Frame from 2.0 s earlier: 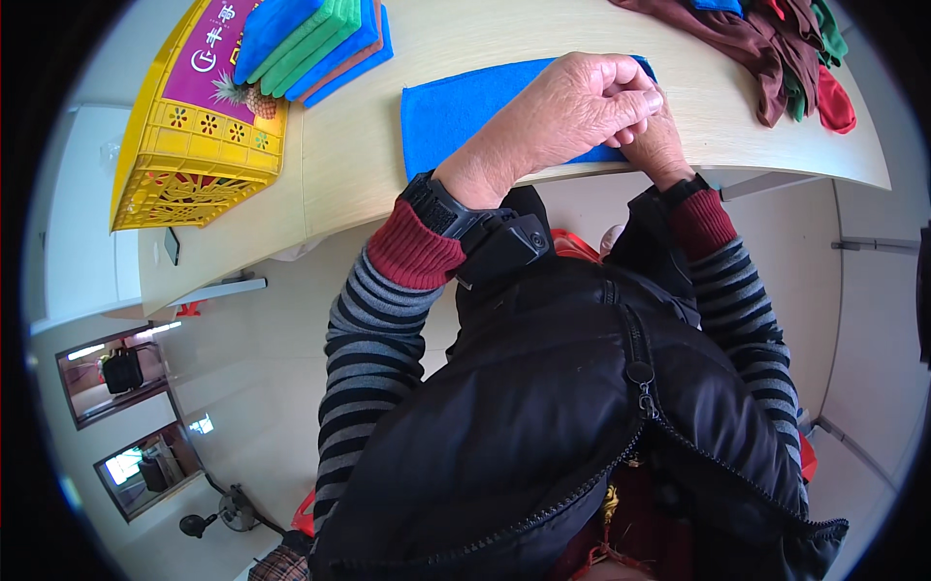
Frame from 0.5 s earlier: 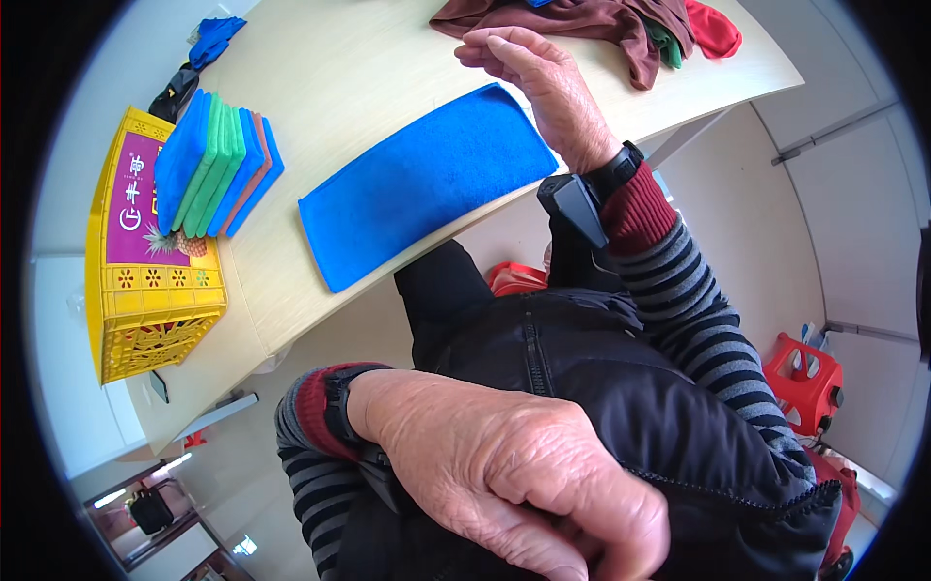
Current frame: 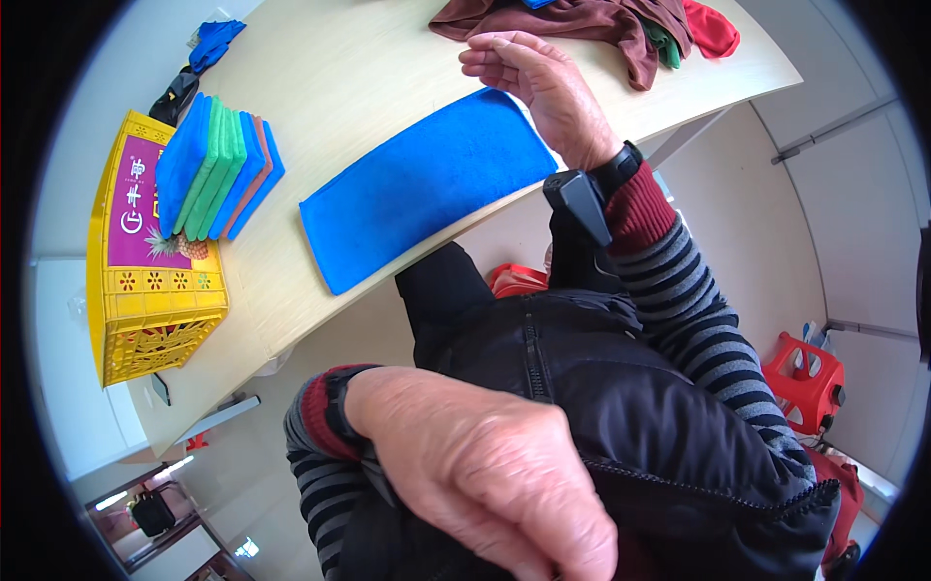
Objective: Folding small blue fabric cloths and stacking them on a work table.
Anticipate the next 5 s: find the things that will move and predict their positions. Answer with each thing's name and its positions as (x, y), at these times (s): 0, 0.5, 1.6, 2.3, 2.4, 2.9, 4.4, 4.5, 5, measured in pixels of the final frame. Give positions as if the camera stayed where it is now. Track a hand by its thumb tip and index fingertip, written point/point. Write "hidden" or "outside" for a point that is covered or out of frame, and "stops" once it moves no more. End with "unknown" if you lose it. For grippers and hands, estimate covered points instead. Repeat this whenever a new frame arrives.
blue microfiber cloth: (425, 180) (425, 180) (425, 180) (397, 188) (394, 189) (449, 157) (445, 164) stops
left hand: outside (364, 199)/(359, 190) (350, 232)/(318, 214) (305, 225)/(308, 212) (301, 223)/(306, 210) (444, 123)/(438, 125) (433, 234)/(432, 182) (434, 233)/(433, 183) (424, 235)/(425, 186)
right hand: (498, 39)/(467, 42) (445, 111)/(441, 95) (487, 153)/(484, 113) (400, 251)/(393, 183) (398, 254)/(391, 186) (419, 268)/(416, 217) (497, 160)/(499, 134) (493, 159)/(492, 135) (517, 167)/(506, 150)

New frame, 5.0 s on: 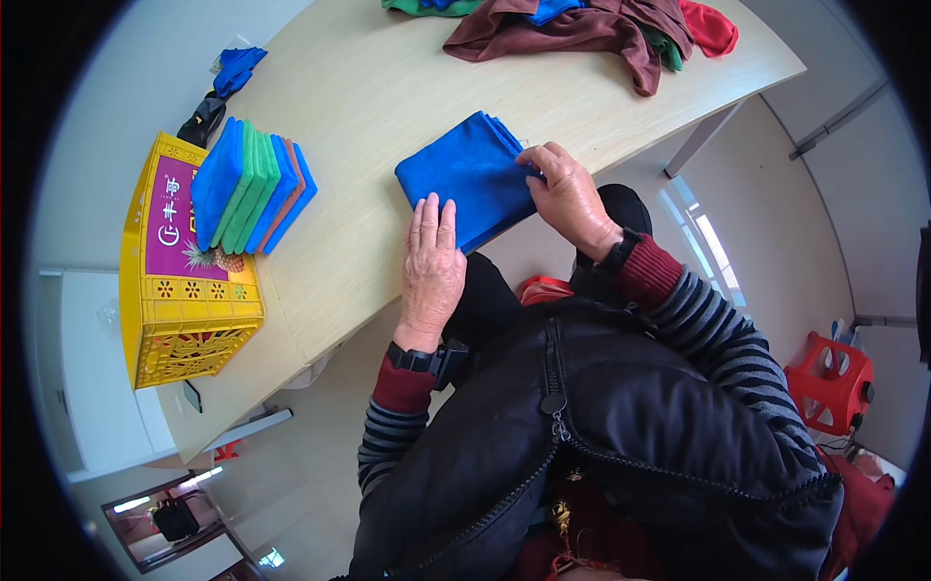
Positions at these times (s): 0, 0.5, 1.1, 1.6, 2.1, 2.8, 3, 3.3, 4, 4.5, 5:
blue microfiber cloth: (468, 180) (471, 184) (469, 181) (469, 181) (469, 181) (442, 191) (440, 191) (441, 193) stops
left hand: (451, 246)/(450, 200) (452, 246)/(449, 205) (457, 248)/(453, 209) (454, 260)/(448, 216) (389, 190)/(379, 165) (398, 168)/(392, 166) (393, 171)/(390, 177) (398, 177)/(384, 187) (457, 242)/(451, 233) (451, 256)/(453, 251) (378, 207)/(379, 204)
right hand: (534, 178)/(522, 162) (543, 188)/(527, 173) (436, 205)/(436, 161) (471, 178)/(471, 137) (437, 198)/(432, 157) unknown

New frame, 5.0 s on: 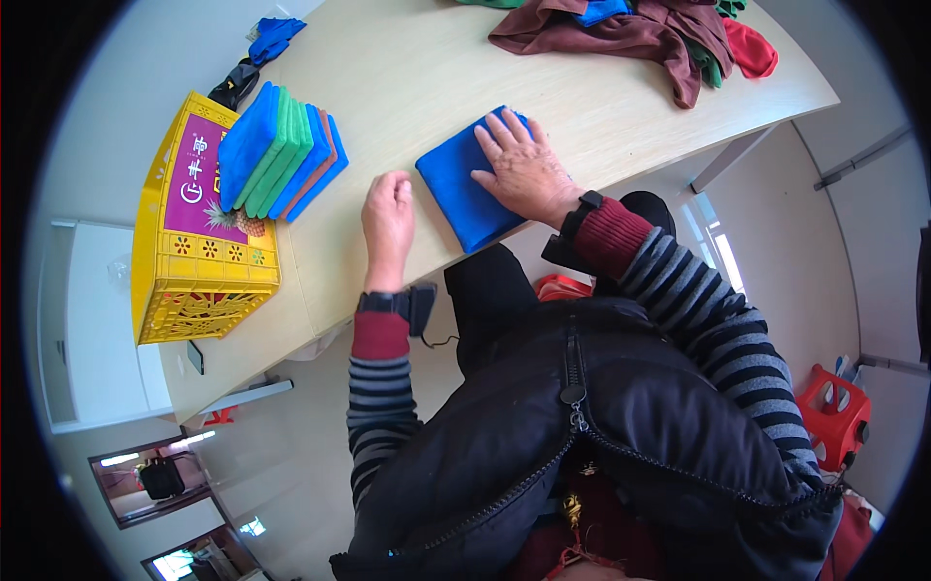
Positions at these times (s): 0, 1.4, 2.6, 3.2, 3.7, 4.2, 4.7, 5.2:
blue microfiber cloth: (477, 179) (477, 179) (477, 179) (477, 179) (477, 179) (477, 179) (467, 203) (458, 227)
left hand: (408, 186)/(409, 183) (500, 218)/(461, 170) (498, 226)/(461, 178) (503, 241)/(468, 185) (507, 230)/(468, 181) (492, 236)/(456, 194) (453, 268)/(478, 260) (430, 266)/(437, 273)

